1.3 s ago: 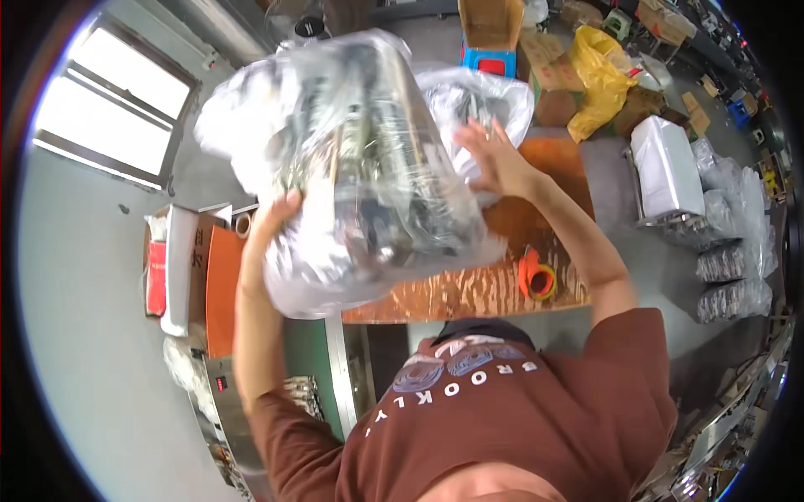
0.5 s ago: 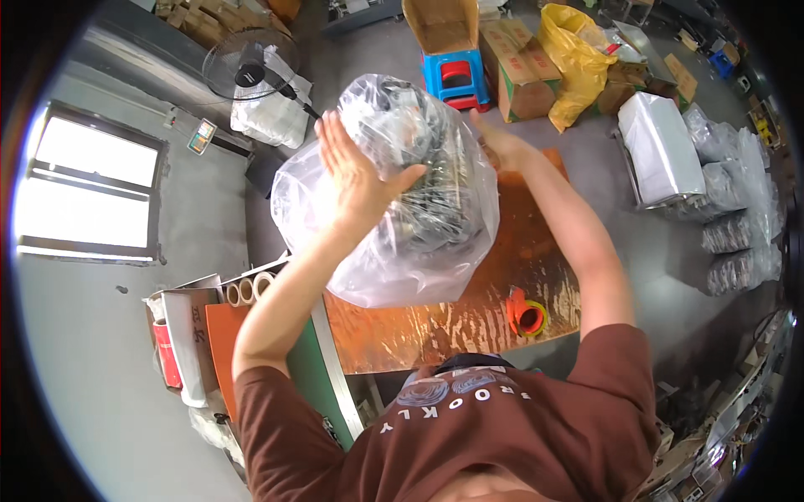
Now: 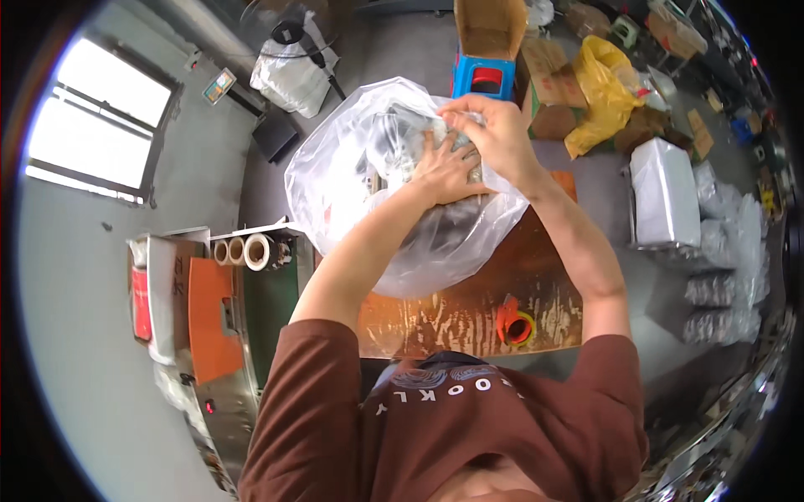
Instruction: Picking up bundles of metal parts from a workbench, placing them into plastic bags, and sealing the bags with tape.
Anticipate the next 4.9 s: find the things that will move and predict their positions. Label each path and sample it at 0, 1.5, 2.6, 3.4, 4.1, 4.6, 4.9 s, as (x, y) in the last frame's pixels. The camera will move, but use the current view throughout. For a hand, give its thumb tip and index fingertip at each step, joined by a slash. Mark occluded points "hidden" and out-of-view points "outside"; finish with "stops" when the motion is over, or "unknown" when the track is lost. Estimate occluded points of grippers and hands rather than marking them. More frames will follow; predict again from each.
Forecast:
large translucent plastic sack: (396, 195) (152, 437) stops
clear plastic liner bag: hidden (169, 295) (182, 421) (479, 433) (492, 466) (506, 445) (490, 479)
left hand: (497, 184)/(488, 151) (289, 405)/(291, 402) (222, 445)/(219, 437) (513, 442)/(518, 429) (520, 450)/(516, 449) (525, 430)/(525, 427) outside
right hand: (451, 108)/(447, 101) (166, 297)/(171, 285) (216, 439)/(211, 436) (440, 439)/(434, 434) (453, 467)/(454, 463) (459, 443)/(459, 439) (327, 407)/(326, 402)

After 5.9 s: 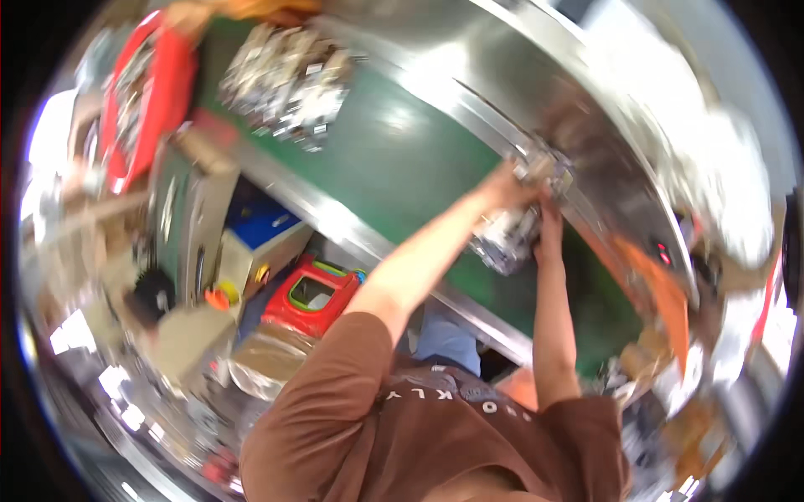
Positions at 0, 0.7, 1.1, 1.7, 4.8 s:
bunch of wrapped cutlery packets: (518, 213) (242, 388) (249, 368) hidden hidden
bunch of wrapped cutlery packets: (286, 82) (286, 82) (286, 82) (455, 159) hidden
left hand: (553, 194)/(520, 171) (246, 381)/(247, 376) (244, 347)/(237, 351) (298, 84)/(288, 69) (466, 447)/(473, 443)
right hand: (555, 200)/(544, 194) (249, 383)/(251, 362) (257, 360)/(250, 347) (523, 164)/(538, 185) (432, 486)/(431, 483)

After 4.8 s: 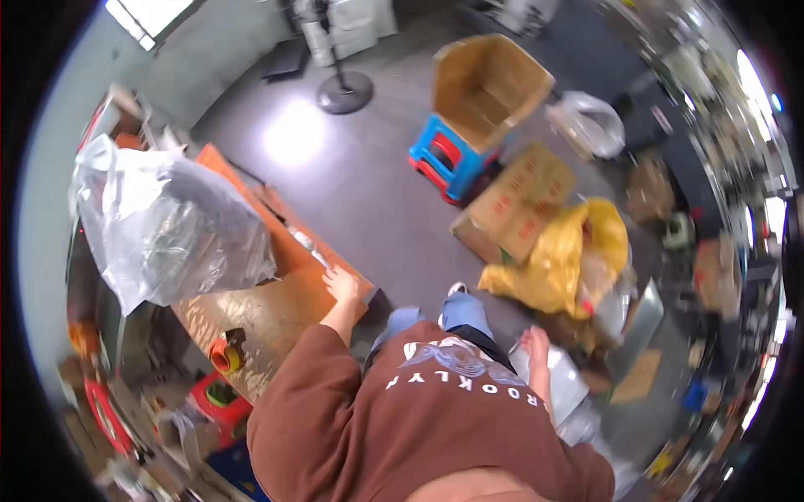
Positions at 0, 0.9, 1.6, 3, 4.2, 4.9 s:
left hand: (358, 273)/(340, 262) (244, 78)/(239, 83) (108, 128)/(109, 145) (71, 191)/(64, 201) (74, 355)/(77, 359) (109, 446)/(111, 452)
right hand: (530, 329)/(528, 329) (229, 33)/(229, 39) (193, 41)/(201, 45) (50, 204)/(52, 206) (59, 367)/(60, 367) (113, 453)/(115, 453)

